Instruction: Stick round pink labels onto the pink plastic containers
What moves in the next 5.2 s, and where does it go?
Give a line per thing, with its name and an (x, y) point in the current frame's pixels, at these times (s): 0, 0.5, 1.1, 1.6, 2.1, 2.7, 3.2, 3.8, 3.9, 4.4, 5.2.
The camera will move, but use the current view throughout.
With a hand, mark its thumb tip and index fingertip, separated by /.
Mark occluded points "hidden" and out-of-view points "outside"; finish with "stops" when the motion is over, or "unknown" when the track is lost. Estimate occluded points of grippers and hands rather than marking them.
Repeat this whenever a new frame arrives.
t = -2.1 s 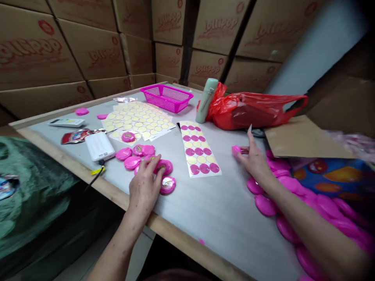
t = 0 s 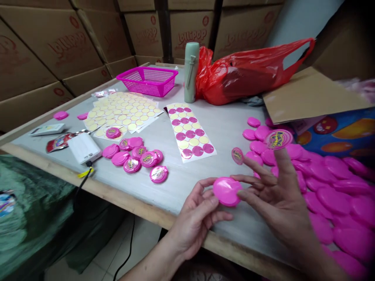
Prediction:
round pink plastic container: (227, 191) (218, 194) (221, 192) (227, 197) (228, 198) (228, 198) (225, 198) (225, 198) (224, 197) (225, 201) (221, 194)
round pink label with logo: (237, 155) (236, 156) (229, 199) (232, 201) (230, 200) (230, 201) (230, 200) (228, 199) (228, 199) (228, 202) (222, 194)
round pink label with logo: (278, 140) (276, 133) (239, 149) (240, 147) (246, 145) (246, 144) (247, 145) (252, 145) (255, 143) (256, 140) (223, 152)
left hand: (220, 194)/(220, 181) (211, 191)/(219, 181) (213, 189)/(221, 180) (218, 189)/(227, 188) (220, 191)/(229, 189) (219, 191)/(230, 189) (219, 191)/(230, 186) (218, 191)/(230, 188) (218, 191)/(230, 188) (215, 192)/(232, 193) (213, 185)/(223, 182)
right hand: (240, 191)/(278, 146) (245, 188)/(276, 139) (236, 195)/(243, 152) (236, 194)/(244, 150) (233, 194)/(249, 150) (235, 194)/(248, 150) (233, 196)/(248, 154) (232, 195)/(255, 154) (232, 194)/(259, 155) (226, 197)/(259, 149) (220, 226)/(224, 160)

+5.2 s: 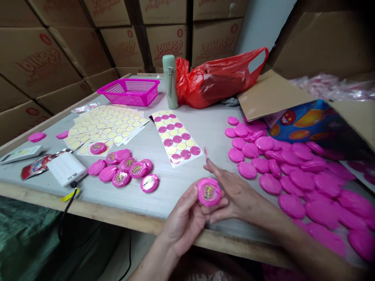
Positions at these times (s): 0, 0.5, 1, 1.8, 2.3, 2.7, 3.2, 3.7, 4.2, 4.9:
round pink plastic container: (209, 193) (179, 182) (141, 150) stops
round pink plastic container: (233, 121) (233, 121) (222, 146) (202, 192) (205, 196) (207, 196) (203, 187) (208, 190) (211, 195) (212, 196)
round pink label with logo: (209, 193) (182, 183) hidden hidden hidden hidden hidden hidden hidden hidden
round pink label with logo: (206, 154) (218, 143) (233, 102) (215, 147) (221, 161) (211, 157) (222, 177) (212, 193) (214, 197) (213, 196)
left hand: (200, 186)/(209, 181) (169, 178)/(171, 165) (136, 162)/(130, 150) (208, 204)/(201, 179) (218, 207)/(204, 182) (221, 209)/(208, 185) (195, 182)/(205, 178) (199, 183)/(208, 181) (203, 184)/(217, 189) (203, 186)/(217, 191)
right hand: (212, 224)/(207, 160) (213, 193)/(217, 144) (219, 117)/(222, 113) (213, 197)/(220, 155) (228, 172)/(228, 160) (214, 191)/(217, 160) (227, 176)/(226, 175) (214, 187)/(218, 195) (214, 189)/(220, 198) (215, 188)/(218, 194)

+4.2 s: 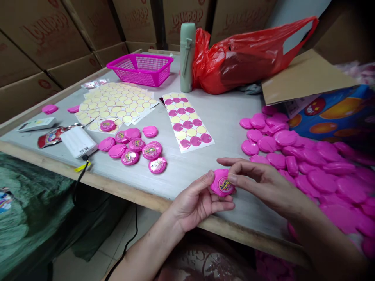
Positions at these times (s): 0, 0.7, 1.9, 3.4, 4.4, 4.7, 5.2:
round pink plastic container: (221, 183) (222, 184) (226, 188) (117, 136) stops
sheet of round pink labels: (187, 122) (187, 122) (187, 122) (192, 126) (224, 164) (208, 156) (207, 173)
left hand: (213, 171)/(227, 178) (212, 173)/(227, 180) (218, 178)/(232, 179) (118, 134)/(112, 124) (218, 179)/(218, 166) (208, 167)/(209, 152) (211, 178)/(217, 167)
right hand: (226, 176)/(230, 187) (226, 176)/(228, 183) (232, 155)/(222, 169) (199, 118)/(201, 115) (251, 133)/(247, 121) (235, 172)/(234, 157) (232, 180)/(232, 171)

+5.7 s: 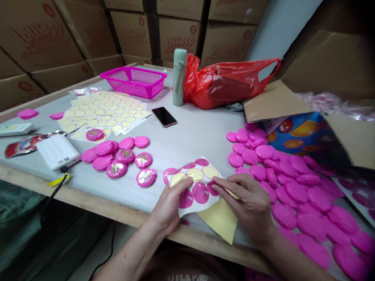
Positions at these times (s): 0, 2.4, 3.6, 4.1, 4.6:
sheet of round pink labels: (196, 186) hidden (195, 168) (203, 168) hidden
right hand: (219, 186)/(215, 178) (225, 189)/(231, 178) (216, 186)/(218, 181) (221, 196)/(222, 195) (249, 168)/(311, 138)

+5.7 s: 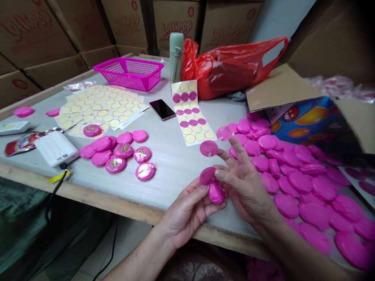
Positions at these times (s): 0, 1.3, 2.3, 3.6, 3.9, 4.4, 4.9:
round pink plastic container: (216, 192) (206, 185) (206, 184) (204, 183) (202, 182) (205, 187) (209, 193)
round pink label: (207, 176) (208, 188) (206, 186) (203, 185) (203, 183) (205, 187) (209, 194)
round pink label: (209, 148) (205, 149) (208, 147) (215, 135) (222, 134) (215, 138) (213, 132)
left hand: (210, 184)/(217, 173) (198, 177)/(206, 171) (197, 177)/(206, 170) (195, 177)/(204, 169) (193, 176)/(202, 168) (195, 179)/(204, 170) (200, 182)/(208, 173)
right hand: (215, 172)/(230, 135) (213, 183)/(224, 135) (210, 176)/(226, 135) (207, 177)/(224, 139) (206, 179)/(229, 139) (204, 178)/(223, 137) (205, 172)/(223, 135)

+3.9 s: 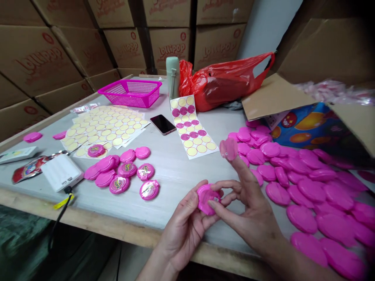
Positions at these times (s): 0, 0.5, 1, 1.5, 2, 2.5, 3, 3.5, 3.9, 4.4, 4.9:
round pink plastic container: (209, 199) (212, 204) (217, 211) (214, 203) (203, 196) (226, 219) stops
round pink plastic container: (149, 190) (149, 190) (149, 190) (149, 190) (149, 190) (149, 190) (183, 200) (203, 195) (203, 196) (207, 199) (209, 200)
round pink label: (210, 201) (212, 205) (217, 213) (214, 204) (203, 195) (225, 219) stops
round pink label: (223, 149) (217, 153) (215, 147) (215, 150) (216, 153) (217, 156) (205, 161) (211, 200) (210, 204) stops
round pink label: (231, 149) (225, 147) (223, 144) (215, 147) (212, 156) (236, 144) (231, 144) (215, 156) stops
left hand: (199, 193)/(207, 183) (201, 197)/(210, 186) (206, 200)/(214, 189) (202, 194)/(211, 186) (190, 186)/(200, 181) (217, 206)/(204, 190) (173, 196)/(188, 189) (191, 185)/(204, 185) (190, 185)/(203, 186) (195, 187)/(210, 188) (197, 188)/(212, 191)
right hand: (213, 197)/(231, 155) (210, 195)/(225, 151) (211, 189)/(225, 150) (201, 203)/(214, 157) (206, 217)/(217, 159) (217, 189)/(238, 145) (215, 195)/(235, 151) (220, 197)/(220, 157) (216, 205)/(216, 159) (216, 201)/(217, 158) (213, 198)/(216, 158)

